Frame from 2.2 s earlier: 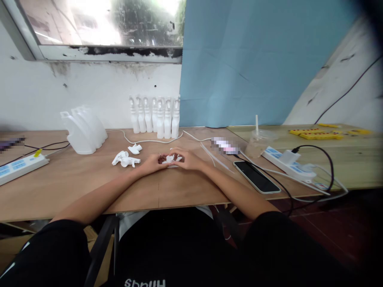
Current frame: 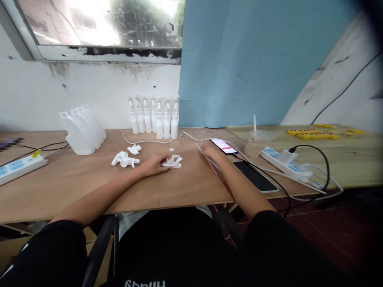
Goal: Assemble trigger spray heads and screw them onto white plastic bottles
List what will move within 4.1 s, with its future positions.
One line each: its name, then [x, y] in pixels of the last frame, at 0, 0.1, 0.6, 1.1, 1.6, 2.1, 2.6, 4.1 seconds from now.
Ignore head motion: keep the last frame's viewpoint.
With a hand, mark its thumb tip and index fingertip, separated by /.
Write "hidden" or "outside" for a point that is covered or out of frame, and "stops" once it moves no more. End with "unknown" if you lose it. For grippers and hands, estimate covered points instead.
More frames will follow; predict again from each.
thin translucent dip tube: [211, 154] [211, 154] [209, 152] [189, 123] [186, 125] [182, 129] [184, 125] [167, 146]

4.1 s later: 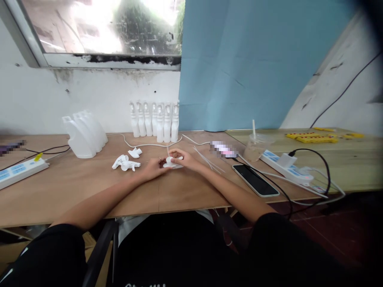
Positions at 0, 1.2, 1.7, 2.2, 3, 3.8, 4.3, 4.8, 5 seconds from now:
white trigger spray head: [172, 163] [194, 135] [201, 134] [208, 133] [193, 123] [173, 122] stops
white plastic bottle: [80, 142] [89, 127] [133, 140] [138, 142] [168, 148] [174, 163] [174, 163] [178, 165] [176, 160]
thin translucent dip tube: [168, 149] [182, 136] [183, 137] [183, 138] hidden hidden hidden hidden hidden
left hand: [172, 167]/[170, 162] [103, 140]/[81, 124] [131, 149]/[132, 134] [134, 151]/[138, 136] [166, 162]/[163, 141] unknown
right hand: [170, 159]/[170, 156] [197, 134]/[196, 134] unknown

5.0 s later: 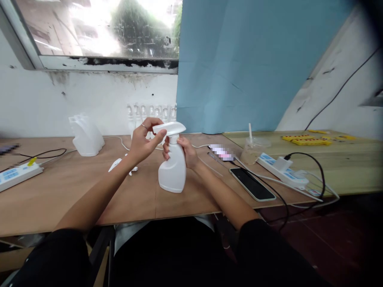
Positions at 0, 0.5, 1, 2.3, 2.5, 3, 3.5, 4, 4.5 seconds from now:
white trigger spray head: [170, 129] [170, 131] [170, 130] [168, 131] [171, 130] [161, 116] [140, 110] [146, 112] [149, 114]
white plastic bottle: [172, 171] [169, 171] [168, 171] [167, 173] [169, 174] [163, 155] [146, 131] [150, 133] [151, 136]
left hand: [167, 132]/[164, 126] [168, 130]/[175, 125] [168, 132]/[174, 128] [146, 157]/[153, 148] [154, 176]/[163, 167] [155, 160]/[156, 157] [149, 135]/[144, 136] [154, 135]/[147, 134] [145, 147]/[141, 145]
right hand: [178, 139]/[169, 140] [173, 144]/[169, 137] [173, 142]/[168, 139] [169, 153]/[161, 147] [170, 151]/[163, 144] [178, 135]/[169, 130] [176, 167]/[175, 166] [175, 166]/[175, 166] [175, 165]/[173, 164]

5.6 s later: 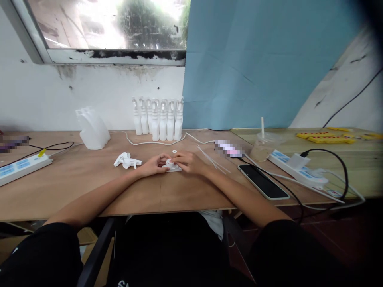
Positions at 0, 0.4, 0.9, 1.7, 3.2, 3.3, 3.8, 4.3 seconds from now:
thin translucent dip tube: [214, 160] [214, 160] [214, 160] [214, 160] [214, 163] [210, 160] [199, 123] [184, 129]
left hand: [170, 169]/[172, 160] [170, 172]/[172, 162] [170, 171]/[172, 163] [170, 171]/[171, 164] [172, 173]/[176, 165] [172, 173]/[176, 164] [175, 174]/[174, 172] [175, 174]/[174, 171]
right hand: [176, 163]/[171, 164] [174, 170]/[172, 163] [174, 171]/[173, 165] [174, 170]/[174, 166] [204, 149]/[202, 147] [204, 144]/[200, 141] [183, 144]/[182, 147] [177, 152]/[179, 154]

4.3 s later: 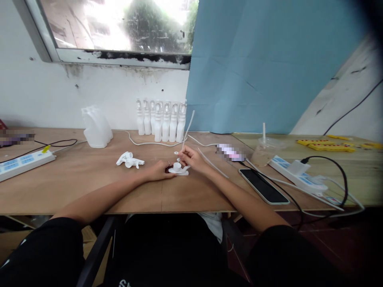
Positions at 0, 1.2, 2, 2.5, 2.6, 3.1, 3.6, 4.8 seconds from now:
white trigger spray head: [179, 169] [177, 170] [178, 155] [184, 147] [185, 147] [200, 136] [215, 134] [196, 142]
white plastic bottle: [96, 132] [96, 132] [96, 132] [95, 130] [95, 130] [124, 129] [139, 136] [163, 147]
thin translucent dip tube: [188, 131] [176, 152] [148, 135] hidden hidden hidden hidden hidden
left hand: [176, 175]/[175, 173] [175, 175]/[173, 173] [163, 157]/[162, 151] unknown
right hand: [179, 154]/[181, 156] [175, 162]/[179, 164] [179, 158]/[183, 155] [185, 150]/[187, 148] [185, 149]/[187, 147] [201, 138]/[201, 140] [216, 134]/[216, 137] [191, 147]/[191, 142]

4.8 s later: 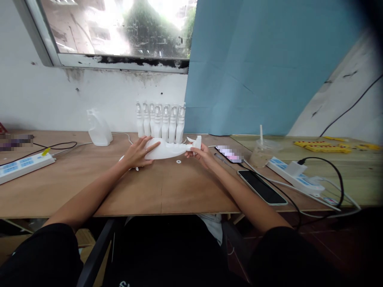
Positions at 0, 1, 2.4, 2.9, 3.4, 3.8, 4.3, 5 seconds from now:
white trigger spray head: [195, 143] [195, 144] [196, 145] [196, 145] [197, 141] [203, 141] [203, 141] [139, 94]
white plastic bottle: [163, 149] [162, 149] [163, 150] [163, 149] [164, 149] [166, 150] [166, 151] [134, 124]
left hand: [153, 159]/[159, 143] [153, 159]/[159, 143] [153, 159]/[160, 144] [154, 160]/[160, 144] [155, 160]/[160, 141] [157, 161]/[162, 142] [157, 162]/[162, 142] [140, 142]/[124, 123]

